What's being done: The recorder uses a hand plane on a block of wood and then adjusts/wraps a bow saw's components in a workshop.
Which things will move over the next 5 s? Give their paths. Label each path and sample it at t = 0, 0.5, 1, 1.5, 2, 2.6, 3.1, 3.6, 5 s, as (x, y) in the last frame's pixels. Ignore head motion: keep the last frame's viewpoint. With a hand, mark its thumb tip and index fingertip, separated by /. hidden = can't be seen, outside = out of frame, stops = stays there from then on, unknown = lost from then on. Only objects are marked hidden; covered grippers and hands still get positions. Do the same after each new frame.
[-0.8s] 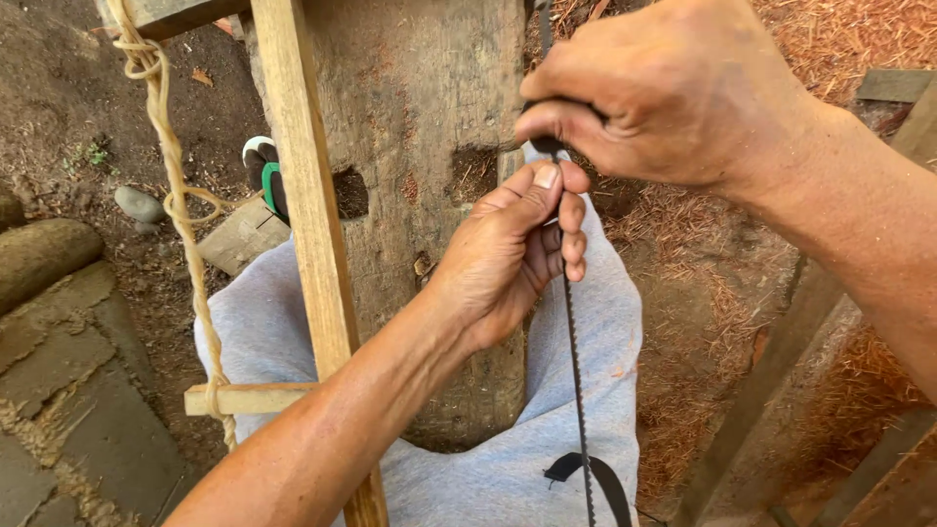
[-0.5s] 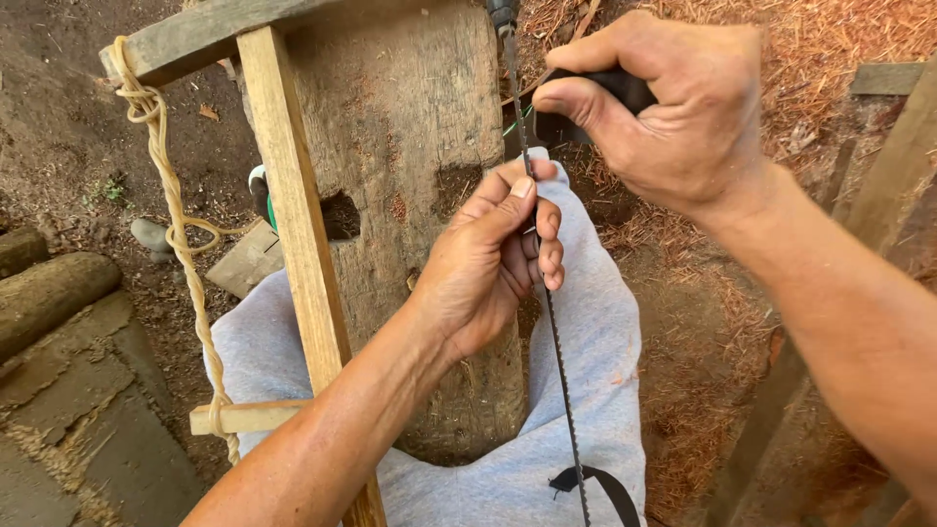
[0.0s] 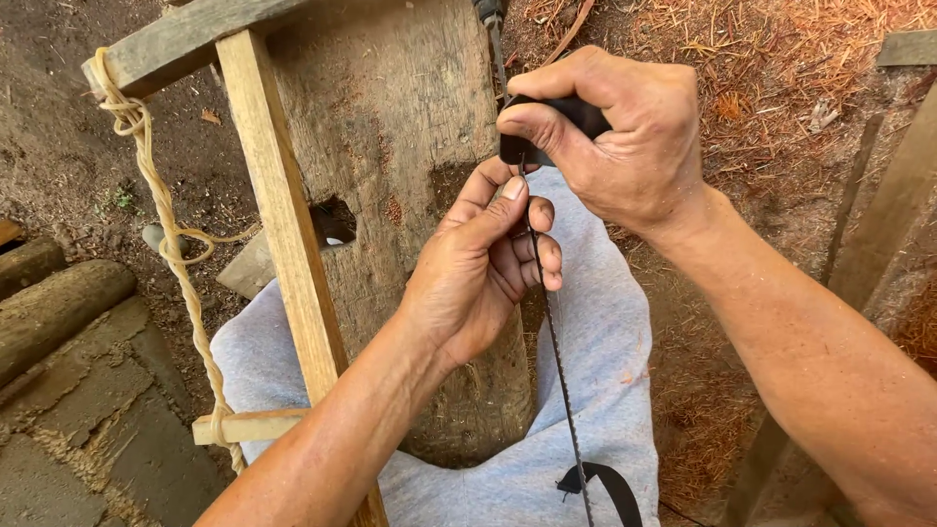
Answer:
black saw-setting tool: (556, 123) (545, 126) (528, 126) (507, 128) (496, 132) (521, 120) (575, 92) (564, 92) (552, 104)
left hand: (513, 179)/(525, 174) (515, 179)/(523, 177) (509, 176)/(518, 175) (507, 170)/(526, 183) (503, 165)/(524, 185) (501, 170)/(528, 172) (497, 166)/(515, 168) (500, 159)/(515, 168) (498, 134)/(511, 138)
right hand: (510, 116)/(526, 95) (502, 122)/(517, 97) (485, 126)/(497, 101) (466, 140)/(484, 108) (464, 143)/(478, 117) (476, 130)/(494, 108) (523, 90)/(543, 65) (519, 94)/(541, 68) (509, 90)/(535, 80)

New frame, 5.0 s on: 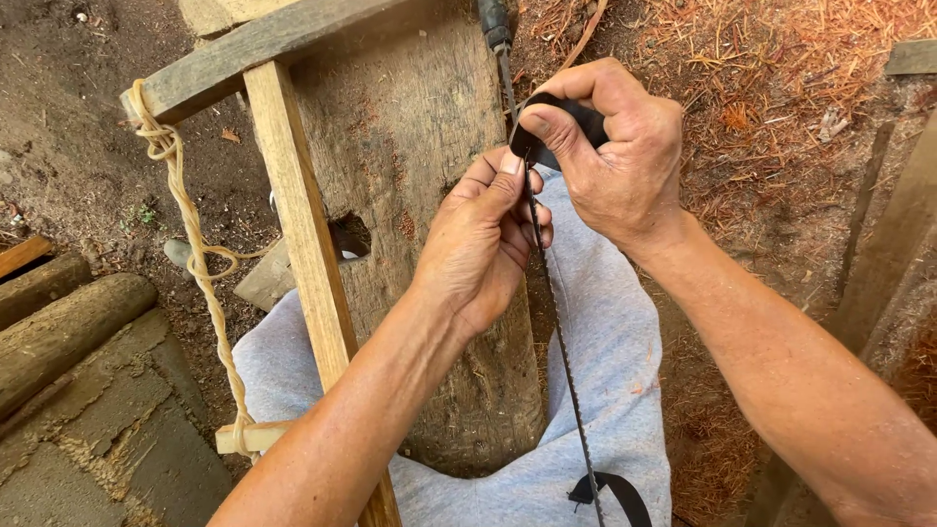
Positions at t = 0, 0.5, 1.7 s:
black saw-setting tool: (562, 129) (558, 138) (605, 92)
right hand: (520, 116)/(546, 105) (537, 111)/(558, 118) (569, 83)/(592, 68)

